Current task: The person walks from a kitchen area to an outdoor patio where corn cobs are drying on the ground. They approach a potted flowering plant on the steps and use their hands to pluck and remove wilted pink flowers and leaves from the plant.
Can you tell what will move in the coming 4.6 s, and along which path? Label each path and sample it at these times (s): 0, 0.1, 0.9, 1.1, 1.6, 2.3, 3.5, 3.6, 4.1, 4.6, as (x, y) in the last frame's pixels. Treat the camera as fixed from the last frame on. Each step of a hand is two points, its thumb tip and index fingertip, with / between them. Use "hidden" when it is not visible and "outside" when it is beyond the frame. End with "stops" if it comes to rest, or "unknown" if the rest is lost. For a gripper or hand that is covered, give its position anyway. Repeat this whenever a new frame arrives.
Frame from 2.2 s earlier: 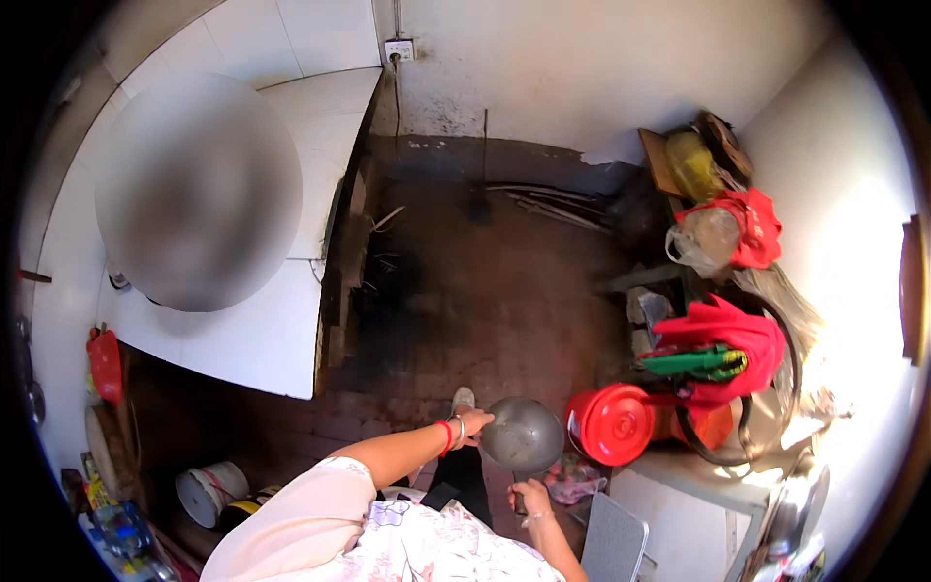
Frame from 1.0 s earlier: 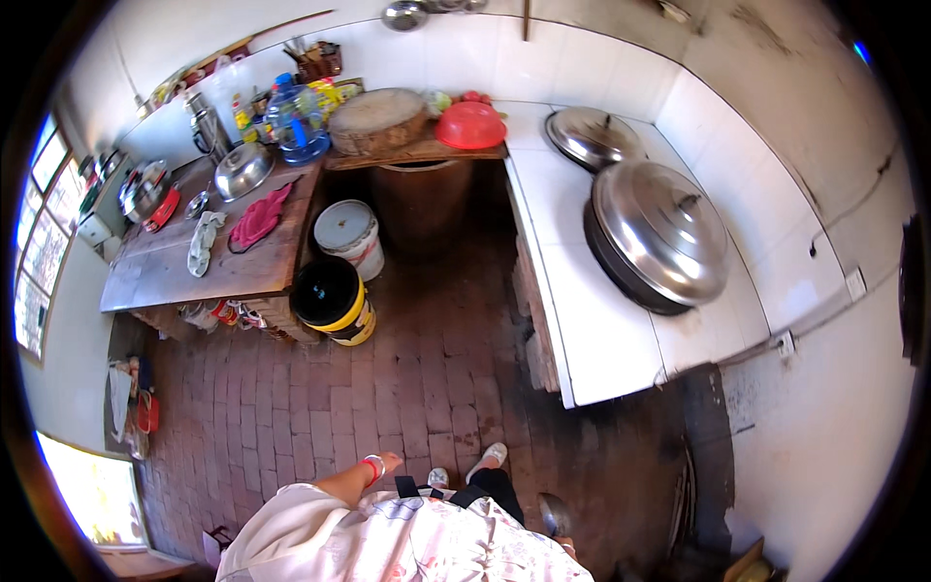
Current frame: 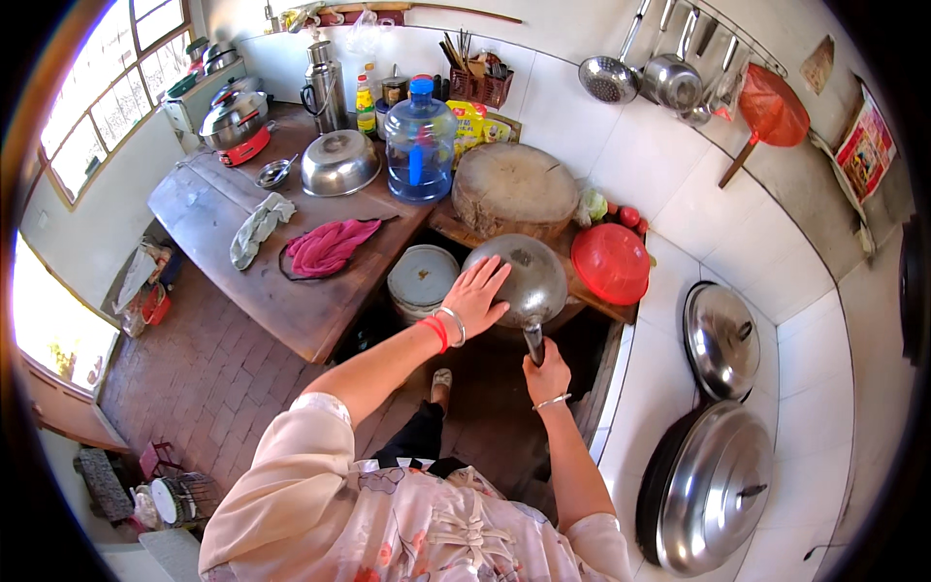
metal water ladle: (518, 284) (529, 231) (513, 148) (515, 148) (515, 148) hidden hidden hidden hidden hidden
left hand: (504, 305)/(505, 266) (516, 252)/(517, 216) (512, 174)/(506, 153) (492, 227)/(495, 217) (363, 405)/(368, 404) (206, 436)/(216, 425) (100, 387)/(100, 381) (93, 382)/(93, 377) (88, 380)/(87, 376) (67, 370)/(67, 366)
right hand: (532, 355)/(543, 339) (544, 302)/(555, 287) (542, 200)/(551, 184) (539, 229)/(540, 219) (423, 342)/(417, 342) (213, 447)/(219, 445) (96, 366)/(97, 374) (90, 363)/(90, 370) (83, 363)/(83, 369) (64, 357)/(64, 362)

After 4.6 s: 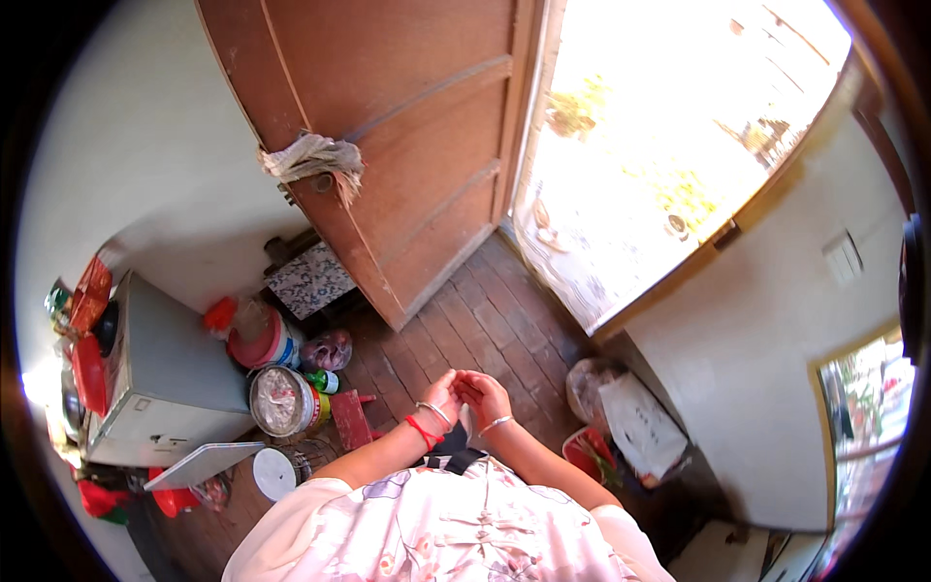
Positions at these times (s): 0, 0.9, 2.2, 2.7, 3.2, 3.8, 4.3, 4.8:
brown wooden door with cloth pull: (407, 138) (412, 90) (337, 56) (287, 66) (279, 56) (256, 62) (312, 43) (366, 27)
mesh door curtain: (662, 153) (634, 85) hidden (603, 0) outside outside outside (441, 105)
left hand: (451, 369)/(460, 373) (283, 178)/(273, 189) (301, 179)/(306, 205) (328, 162)/(346, 180) (330, 134)/(343, 153) (319, 120)/(335, 131) (409, 142)/(416, 153) (408, 64)/(403, 68)
right hand: (477, 378)/(466, 372) (567, 179)/(560, 177) (447, 112)/(438, 117) (356, 85)/(334, 98) (333, 119)/(325, 131) (330, 101)/(321, 114) (350, 109)/(340, 122) (347, 93)/(329, 99)

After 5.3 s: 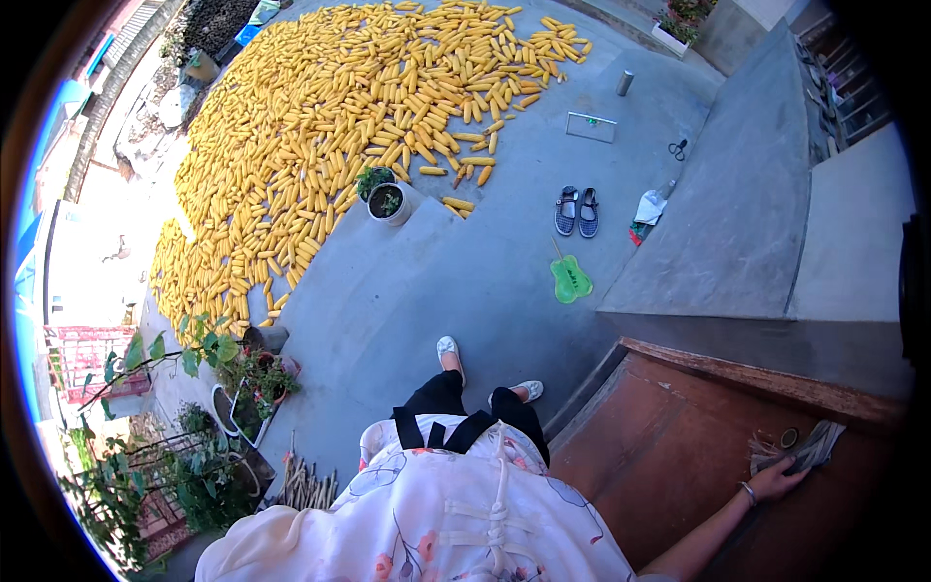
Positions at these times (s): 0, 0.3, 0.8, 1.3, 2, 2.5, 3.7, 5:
brown wooden door with cloth pull: (698, 473) (688, 426) hidden hidden hidden hidden (525, 323) (525, 323)
left hand: (384, 437)/(386, 438) (380, 443)/(385, 444) (394, 443)/(402, 442) (337, 407)/(343, 407) (265, 195)/(278, 191) (252, 223)/(260, 221) (289, 174)/(295, 172) (350, 124)/(352, 127)
right hand: (796, 456)/(809, 465) (801, 432)/(814, 440) (431, 234)/(431, 225) (466, 232)/(469, 231) (283, 195)/(281, 201) (255, 223)/(256, 226) (287, 173)/(285, 174) (346, 126)/(347, 124)

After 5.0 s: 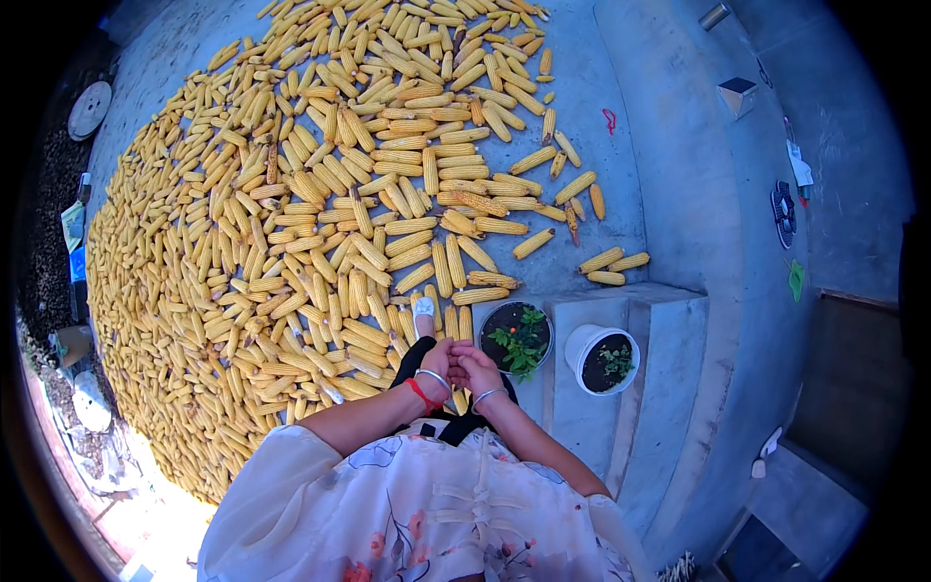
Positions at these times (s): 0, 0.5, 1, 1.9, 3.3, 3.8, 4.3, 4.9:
left hand: (450, 340)/(470, 344) (430, 311)/(451, 315) (413, 284)/(425, 292) (533, 174)/(555, 188) (652, 8)/(658, 15) outside outside outside
right hand: (461, 356)/(453, 350) (453, 326)/(446, 319) (426, 298)/(419, 290) (553, 184)/(546, 180) (662, 12)/(654, 12) outside outside outside

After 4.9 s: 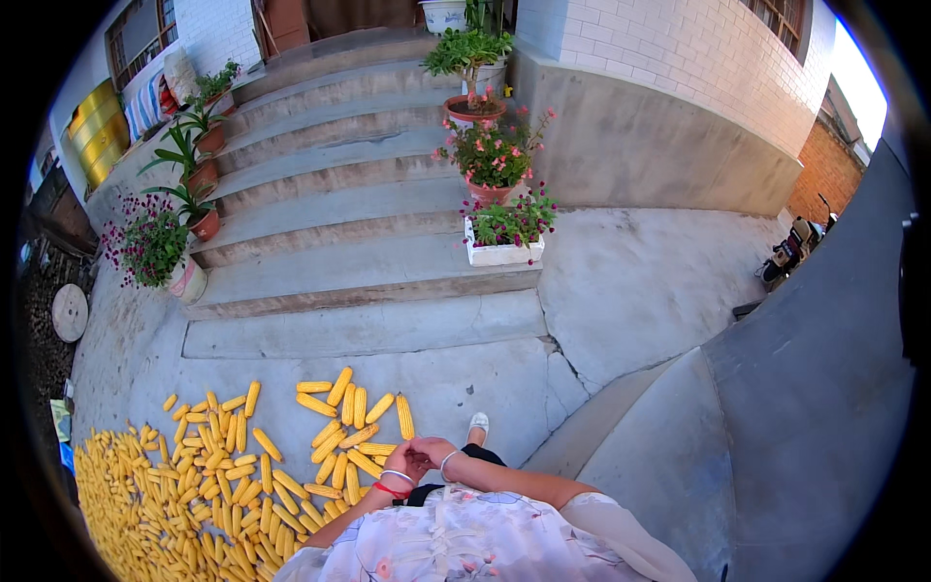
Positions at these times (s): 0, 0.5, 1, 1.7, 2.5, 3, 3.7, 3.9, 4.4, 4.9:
left hand: (411, 442)/(425, 442) (417, 333)/(429, 334) (458, 239)/(467, 241) (454, 204)/(460, 211) (467, 203)/(465, 204) (460, 209)/(458, 211) (458, 202)/(458, 204) stops
right hand: (412, 443)/(407, 447) (418, 338)/(412, 339) (466, 239)/(461, 242) (492, 190)/(488, 192) (536, 169)/(536, 170) (531, 183)/(532, 186) (538, 172)/(537, 174) (535, 158)/(532, 157) (519, 142)/(515, 144) (525, 142)/(521, 143)

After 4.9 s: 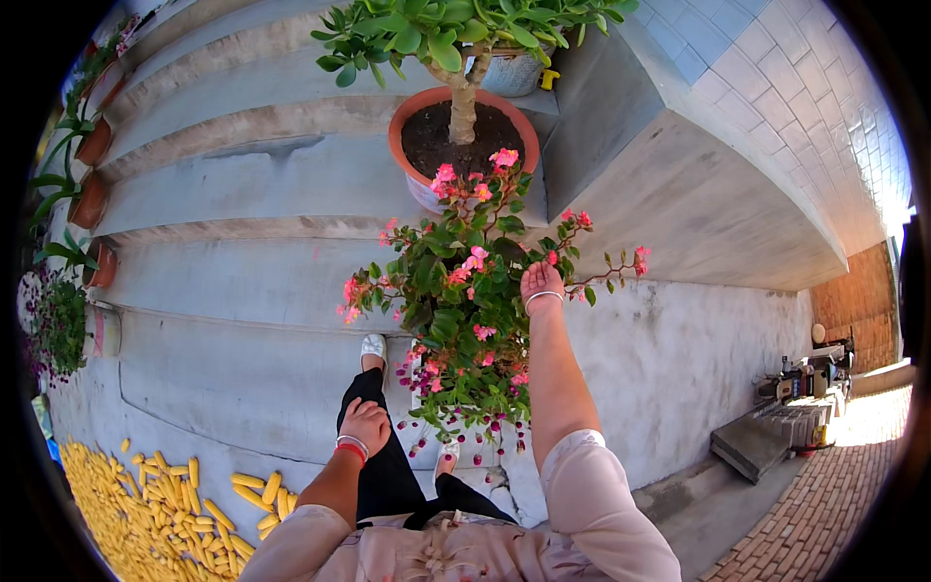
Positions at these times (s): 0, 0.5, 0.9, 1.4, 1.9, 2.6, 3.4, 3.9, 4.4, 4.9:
left hand: (386, 423)/(385, 423) (389, 427)/(388, 426) (389, 428)/(388, 429) (396, 429)/(395, 428) (398, 432)/(397, 431) (395, 432)/(393, 432) (389, 412)/(390, 412) (416, 267)/(409, 250) (445, 247)/(442, 232) (446, 262)/(442, 257)
right hand: (552, 264)/(544, 262) (543, 265)/(538, 267) (543, 264)/(537, 264) (492, 272)/(488, 268) (459, 276)/(461, 272) (470, 249)/(471, 242) (485, 212)/(482, 203) (452, 217)/(451, 216) (453, 243)/(459, 241) (464, 264)/(466, 262)

